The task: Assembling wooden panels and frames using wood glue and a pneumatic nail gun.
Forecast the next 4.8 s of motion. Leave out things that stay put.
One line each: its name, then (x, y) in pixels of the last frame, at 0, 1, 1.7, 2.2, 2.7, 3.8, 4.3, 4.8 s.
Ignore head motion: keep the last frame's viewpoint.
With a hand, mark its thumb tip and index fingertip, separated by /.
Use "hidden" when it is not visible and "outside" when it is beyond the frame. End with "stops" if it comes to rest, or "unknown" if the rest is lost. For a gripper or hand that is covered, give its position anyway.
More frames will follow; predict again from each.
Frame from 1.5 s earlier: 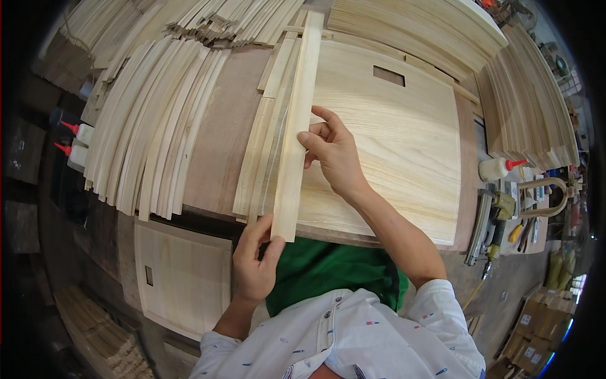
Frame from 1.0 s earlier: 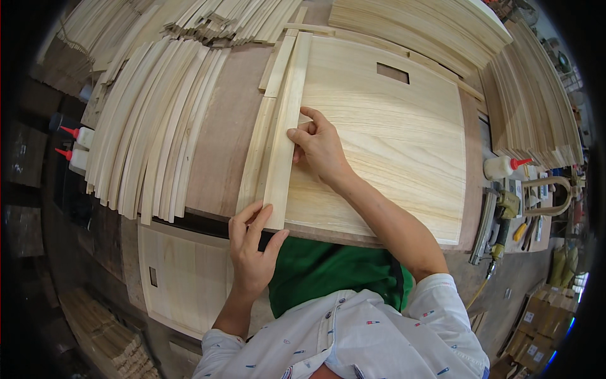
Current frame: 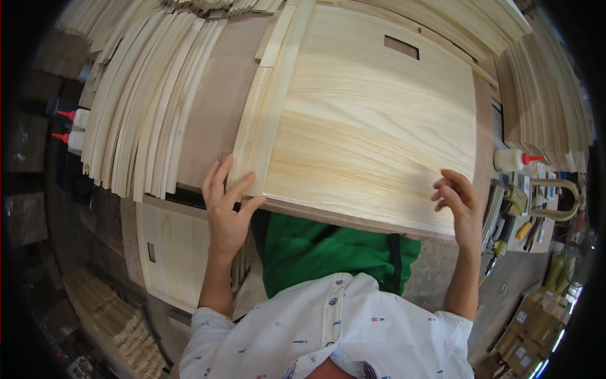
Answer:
long pale wooden strip: (277, 95) (272, 99) (268, 101) (271, 92) (276, 101) (288, 106) (288, 116) (280, 124)
olive-green pneumatic nail gun: (508, 208) (508, 208) (503, 210) (505, 210) (530, 187) outside (368, 9) (431, 167)
left hand: (260, 201)/(251, 178) (294, 52)/(295, 36) (289, 53)/(291, 34) (290, 54)/(290, 37) (296, 49)/(297, 33) (303, 50)/(302, 33) (305, 45)/(305, 28) (295, 86)/(292, 70)
right hand: (444, 187)/(441, 171) (510, 235)/(513, 231) (501, 221)/(504, 221) (501, 222)/(502, 222) (526, 198)/(525, 201) outside outside (448, 174)/(453, 171)

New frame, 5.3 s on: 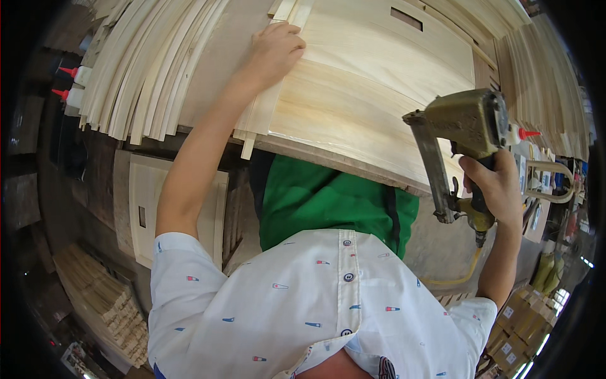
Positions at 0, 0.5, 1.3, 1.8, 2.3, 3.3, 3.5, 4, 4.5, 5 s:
long pale wooden strip: (275, 87) (272, 95) (274, 97) (273, 101) (274, 98) (280, 96) (279, 99) (279, 103) (275, 95) (288, 58)
olive-green pneumatic nail gun: (462, 140) (462, 153) (462, 152) (460, 154) (453, 151) (360, 113) (335, 108) (314, 108) (305, 105) (402, 116)
left hand: (299, 49)/(298, 43) (297, 58)/(294, 53) (301, 52)/(297, 55) (301, 54)/(297, 56) (300, 53)/(297, 55) (297, 58)/(283, 28) (296, 60)/(282, 32) (298, 59)/(284, 34) (301, 58)/(293, 27) (299, 35)/(297, 20)
right hand: (463, 160)/(466, 157) (465, 170)/(467, 175) (464, 167)/(465, 169) (462, 169)/(463, 171) (454, 168)/(457, 173) (366, 148)/(371, 131) (342, 141)/(352, 127) (318, 138)/(331, 127) (320, 136)/(324, 114) (411, 140)/(415, 131)

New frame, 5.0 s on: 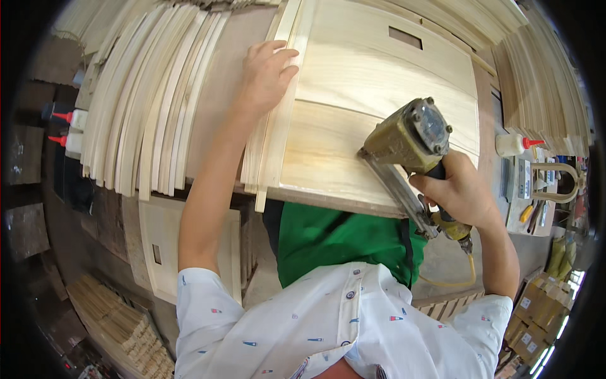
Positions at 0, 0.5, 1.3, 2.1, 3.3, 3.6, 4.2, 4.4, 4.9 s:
left hand: (296, 69)/(292, 52) (312, 39)/(312, 35) (312, 35)/(309, 34) (312, 33)/(310, 34) (304, 34)/(302, 29) (308, 41)/(307, 33) (311, 38)/(310, 35) stops
right hand: (419, 183)/(422, 169) (415, 178)/(417, 158) (416, 179)/(420, 158) (416, 179)/(419, 156) (416, 178)/(418, 160) (418, 178)/(420, 163) (417, 176)/(421, 166) stops

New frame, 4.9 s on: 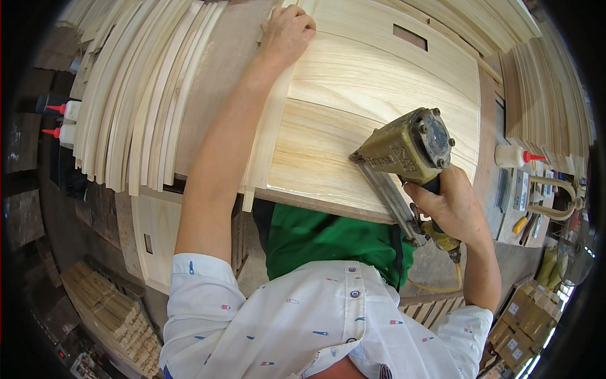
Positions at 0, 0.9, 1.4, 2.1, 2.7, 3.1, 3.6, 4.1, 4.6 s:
long pale wooden strip: (280, 90) (288, 81) stops
olive-green pneumatic nail gun: (407, 163) outside outside (341, 20) (332, 51) (329, 84) (318, 138) (486, 188) (508, 208)
left hand: (312, 31)/(309, 29) (286, 54)/(276, 27) (286, 53)/(278, 26) (286, 52)/(278, 25) (288, 48)/(279, 21) (288, 46)/(280, 21) (290, 43)/(278, 18) (264, 43)/(259, 27) (177, 110)/(168, 99)
right hand: (410, 190)/(416, 179) outside outside (341, 15)/(352, 22) (338, 58)/(351, 65) (336, 109)/(344, 105) (326, 173)/(332, 149) (486, 203)/(487, 201) (511, 207)/(509, 214)

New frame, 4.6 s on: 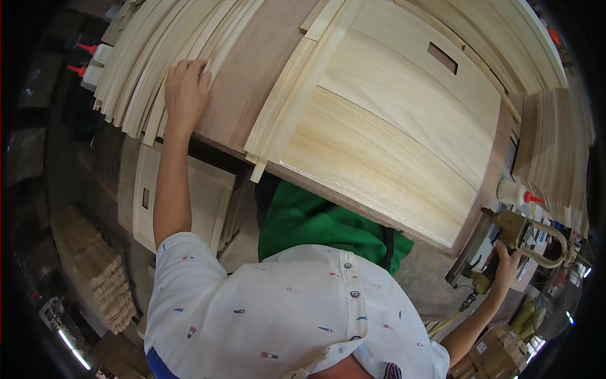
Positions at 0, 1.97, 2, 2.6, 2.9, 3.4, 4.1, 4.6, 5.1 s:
olive-green pneumatic nail gun: (499, 242) (493, 241) (493, 244) (492, 248) (493, 247) (495, 249) (532, 145) (517, 112) (518, 109)
pale wooden strip: hidden (412, 52) (429, 58) (451, 41) (449, 39) (448, 40) (445, 41) (446, 38) (440, 36)
left hand: (207, 74)/(201, 62) (358, 56)/(367, 37) (376, 55)/(385, 39) (436, 41)/(440, 36) (431, 38)/(436, 34) (427, 36)/(430, 34) (421, 34)/(421, 20) (423, 33)/(425, 16) (394, 28)/(392, 4)
right hand: (502, 242)/(499, 248) (493, 245)/(490, 251) (493, 245)/(490, 252) (491, 250)/(489, 255) (491, 251)/(488, 256) (493, 251)/(489, 256) (531, 145)/(527, 152) (519, 105)/(517, 112) (518, 107)/(516, 116)

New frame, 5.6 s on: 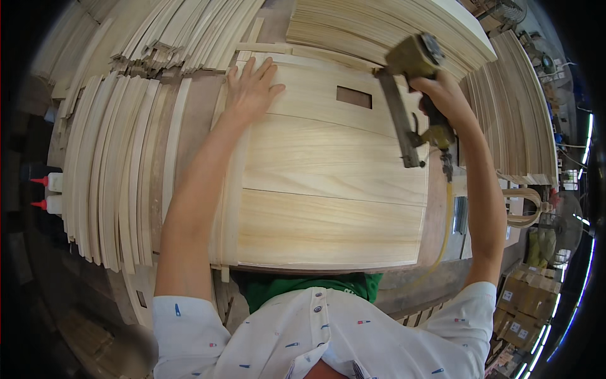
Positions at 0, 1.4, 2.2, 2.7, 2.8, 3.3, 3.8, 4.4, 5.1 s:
olive-green pneumatic nail gun: (415, 81) (413, 85) (410, 84) (412, 77) (416, 79) (488, 209) (482, 263) (477, 266) (459, 278)
pale wooden strip: (171, 152) (171, 152) (171, 152) (171, 171) (167, 170) (313, 257) (322, 247) (321, 250) (351, 262)
left hand: (280, 88)/(271, 66) (276, 87)/(269, 66) (222, 102)/(215, 90) (181, 151)/(163, 140) (176, 151)/(159, 140) (352, 264)/(357, 257) (352, 257)/(355, 252) (347, 257)/(354, 252) (335, 257)/(347, 249)
right hand: (411, 81)/(413, 88) (411, 83)/(412, 88) (415, 80)/(419, 86) (411, 72)/(417, 81) (415, 75)/(420, 84) (502, 211)/(498, 216) (483, 267)/(481, 270) (479, 270)/(477, 274) (457, 284)/(458, 282)

